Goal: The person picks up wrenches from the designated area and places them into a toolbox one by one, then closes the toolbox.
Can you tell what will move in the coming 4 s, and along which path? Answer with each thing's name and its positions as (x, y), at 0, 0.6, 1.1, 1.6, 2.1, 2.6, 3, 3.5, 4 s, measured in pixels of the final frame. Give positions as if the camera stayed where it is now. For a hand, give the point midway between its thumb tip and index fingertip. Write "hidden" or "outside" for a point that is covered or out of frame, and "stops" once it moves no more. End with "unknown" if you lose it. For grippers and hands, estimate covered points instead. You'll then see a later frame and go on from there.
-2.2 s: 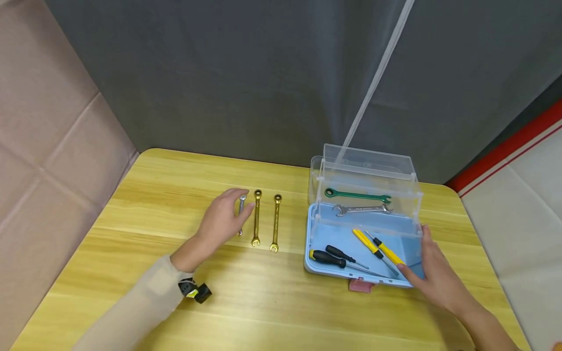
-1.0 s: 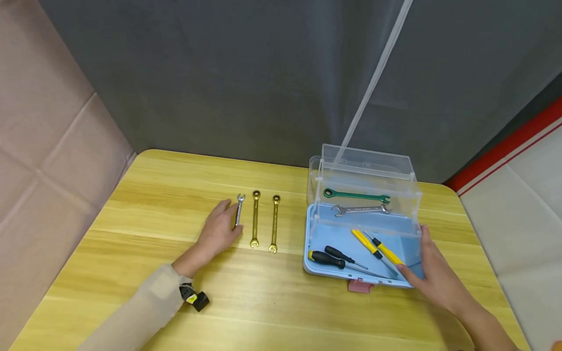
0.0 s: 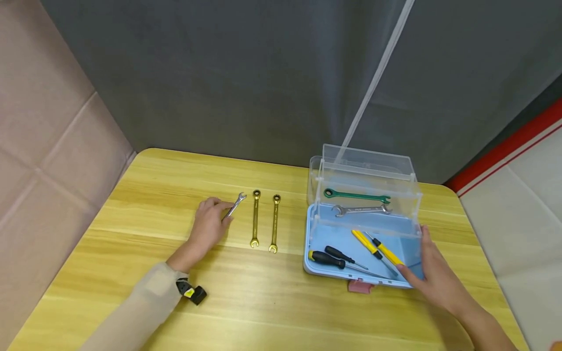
small silver wrench: (233, 208) (236, 209) (240, 210) (236, 207) (233, 201) (235, 200) (233, 199) (239, 201) (241, 200)
left hand: (231, 213) (228, 216) (229, 216) (228, 211) (226, 206) (226, 206) (230, 205) (235, 205) (237, 202)

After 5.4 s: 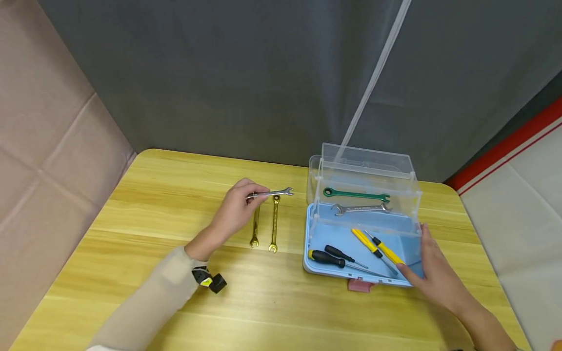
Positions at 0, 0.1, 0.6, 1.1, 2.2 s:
small silver wrench: (270, 193) (273, 193) (288, 192) (308, 193) (348, 198)
left hand: (267, 195) (271, 195) (285, 194) (306, 194) (347, 199)

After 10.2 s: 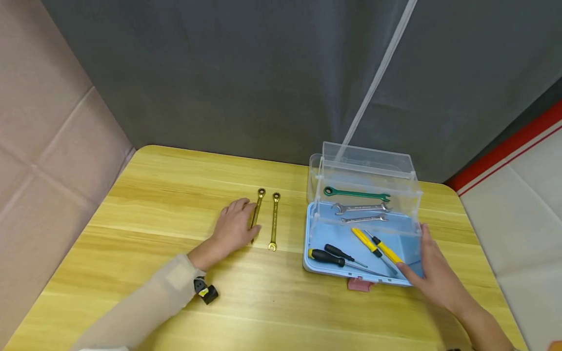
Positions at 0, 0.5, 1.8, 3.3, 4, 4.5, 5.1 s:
gold ratchet wrench: (256, 214) (248, 204) (249, 204) (247, 199) (247, 190) (250, 186) (251, 176)
left hand: (256, 217) (241, 210) (241, 212) (246, 202) (245, 195) (246, 190) (247, 180)

